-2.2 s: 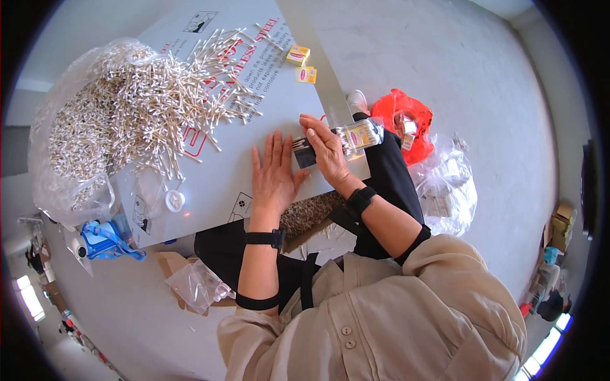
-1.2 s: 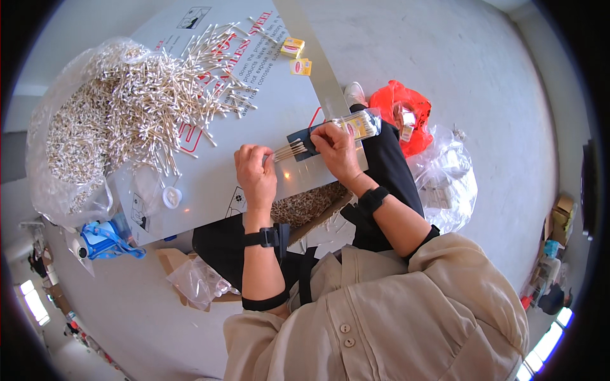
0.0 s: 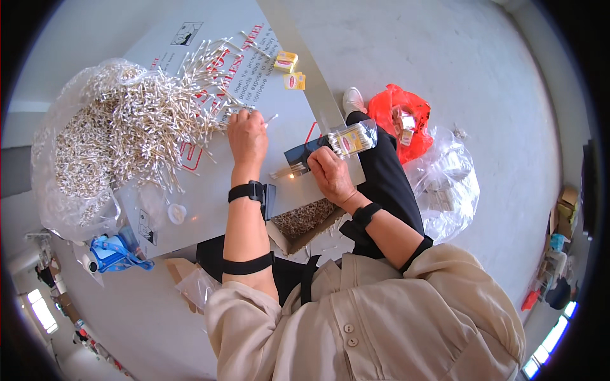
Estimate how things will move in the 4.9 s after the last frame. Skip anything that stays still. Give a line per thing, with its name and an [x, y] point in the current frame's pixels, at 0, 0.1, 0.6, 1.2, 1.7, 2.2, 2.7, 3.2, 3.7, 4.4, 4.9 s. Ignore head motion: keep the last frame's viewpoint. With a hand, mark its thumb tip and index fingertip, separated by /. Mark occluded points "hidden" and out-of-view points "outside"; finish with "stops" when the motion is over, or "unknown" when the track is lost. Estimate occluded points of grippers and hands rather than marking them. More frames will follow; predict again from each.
left hand: [262, 125]/[260, 121] [268, 135]/[266, 131] [246, 120]/[232, 130] [260, 159]/[257, 160] [245, 128]/[243, 126] [264, 153]/[259, 146] [251, 140]/[250, 139] [263, 154]/[262, 151] [263, 150]/[262, 149] [272, 151]/[272, 148] [261, 152]/[253, 137]

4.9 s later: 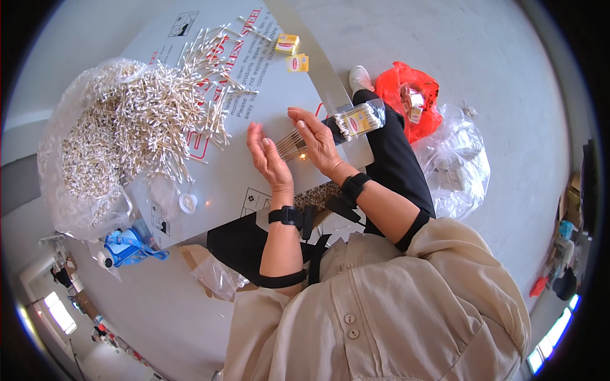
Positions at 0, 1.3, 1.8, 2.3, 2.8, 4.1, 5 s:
left hand: [265, 138]/[255, 123] [250, 113]/[247, 113] [261, 133]/[257, 134] [236, 87]/[229, 91] [254, 126]/[253, 128] [261, 112]/[259, 107] [267, 130]/[266, 127]
right hand: [298, 122]/[291, 114] [309, 138]/[307, 125] [309, 137]/[306, 125] [309, 141]/[307, 127] stops

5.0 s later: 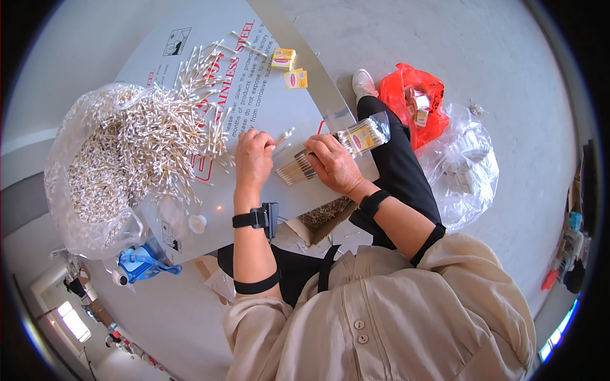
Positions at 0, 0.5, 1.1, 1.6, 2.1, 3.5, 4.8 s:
left hand: [271, 148]/[269, 144] [302, 170]/[275, 143] [253, 156]/[247, 136] [263, 165]/[259, 143] [260, 164]/[256, 148] [275, 163]/[276, 162] [267, 165]/[260, 147]
right hand: [310, 159]/[308, 145] [310, 157]/[307, 144] [290, 127]/[281, 117] [304, 143]/[297, 130] [296, 149]/[291, 134] [302, 161]/[299, 160] [305, 146]/[298, 131]

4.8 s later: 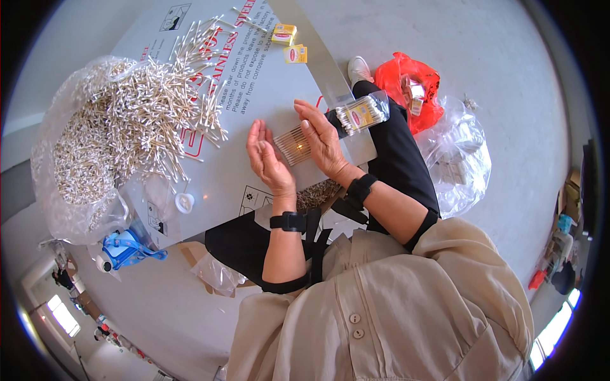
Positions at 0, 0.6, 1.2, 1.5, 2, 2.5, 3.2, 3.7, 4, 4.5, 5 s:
bunch of wooden cotton swabs: [294, 146] [305, 140] [305, 143] [306, 142] [306, 142] [305, 142] [305, 142] [306, 143] [307, 143] [308, 143] [306, 137]
single cotton swab: hidden hidden hidden hidden hidden hidden hidden [301, 135] [280, 118] [278, 111] [278, 111]
left hand: [262, 139]/[255, 122] [314, 158]/[283, 130] unknown
right hand: [302, 121]/[295, 106] [323, 132]/[320, 121] [324, 147]/[323, 145] [323, 146]/[322, 142] [322, 146]/[320, 139] [319, 145]/[316, 136] [317, 142]/[314, 135] [312, 134]/[310, 129] [295, 110]/[299, 110] [329, 159]/[311, 136] [322, 145]/[304, 126]

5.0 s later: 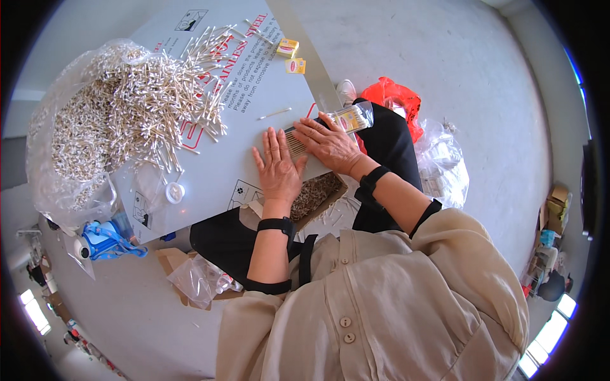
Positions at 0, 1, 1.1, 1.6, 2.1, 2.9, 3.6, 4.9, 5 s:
clear plastic swab packet with yellow label: [350, 119] [339, 124] [338, 123] [347, 120] stops
bunch of wooden cotton swabs: [296, 142] hidden hidden [320, 129] stops
right hand: [311, 150]/[296, 132] [340, 139]/[341, 109] [339, 139]/[340, 109] [351, 121]/[356, 98] [349, 111]/[340, 101] [351, 111]/[346, 99] [347, 116]/[353, 106] stops

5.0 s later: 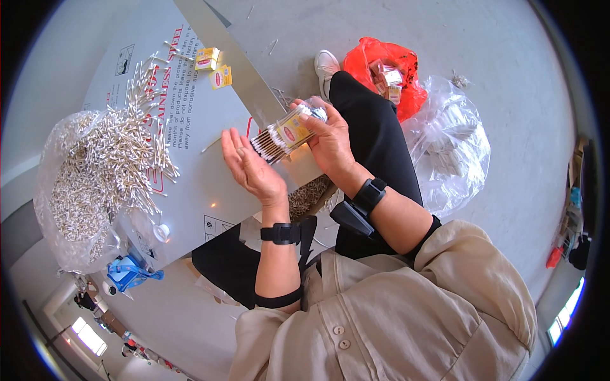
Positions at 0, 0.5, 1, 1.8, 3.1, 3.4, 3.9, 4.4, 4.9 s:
clear plastic swab packet with yellow label: [295, 127] [299, 124] [303, 122] [307, 117] [303, 124] [301, 124] [304, 123] stops
bunch of wooden cotton swabs: [269, 145] [281, 135] hidden hidden hidden hidden hidden hidden hidden
left hand: [240, 148]/[224, 131] [249, 138]/[243, 118] [253, 160]/[249, 140] [246, 145]/[255, 132] [265, 149]/[262, 122] [257, 150]/[259, 124] [260, 152]/[256, 129] [250, 153]/[261, 132] [245, 149]/[254, 132]
right hand: [302, 116]/[309, 98] [298, 119]/[305, 102] [305, 110]/[307, 94] [303, 109]/[303, 92] [314, 102]/[300, 84] [312, 101]/[297, 83] [319, 96]/[308, 78] [307, 114]/[310, 93] [304, 117]/[310, 93]

